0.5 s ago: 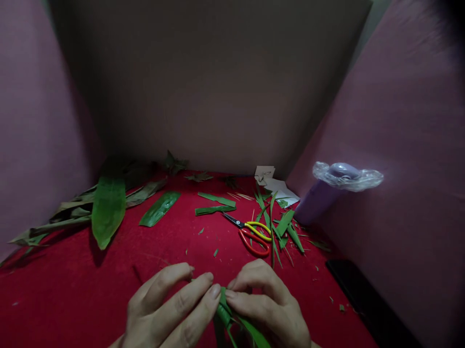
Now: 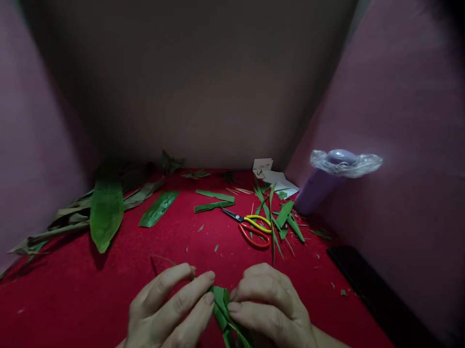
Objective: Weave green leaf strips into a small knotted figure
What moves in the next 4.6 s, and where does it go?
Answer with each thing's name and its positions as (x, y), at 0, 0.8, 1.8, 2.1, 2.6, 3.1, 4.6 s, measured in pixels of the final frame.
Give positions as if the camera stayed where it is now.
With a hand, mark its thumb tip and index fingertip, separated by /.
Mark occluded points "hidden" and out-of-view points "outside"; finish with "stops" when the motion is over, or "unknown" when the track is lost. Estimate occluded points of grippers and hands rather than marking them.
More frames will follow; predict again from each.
woven green leaf figure: (221, 304) (221, 309) (228, 289) (227, 295) (221, 295) (220, 296) (224, 289)
left hand: (198, 319)/(212, 302) (197, 318)/(215, 305) (206, 306)/(222, 289) (215, 296)/(225, 298) (216, 298)/(227, 291) (216, 297)/(226, 290) (222, 296)/(220, 278)
right hand: (243, 324)/(234, 313) (248, 301)/(240, 299) (228, 304)/(231, 287) (227, 298)/(234, 280) (223, 299)/(231, 289) (225, 308)/(227, 293) (227, 286)/(234, 282)

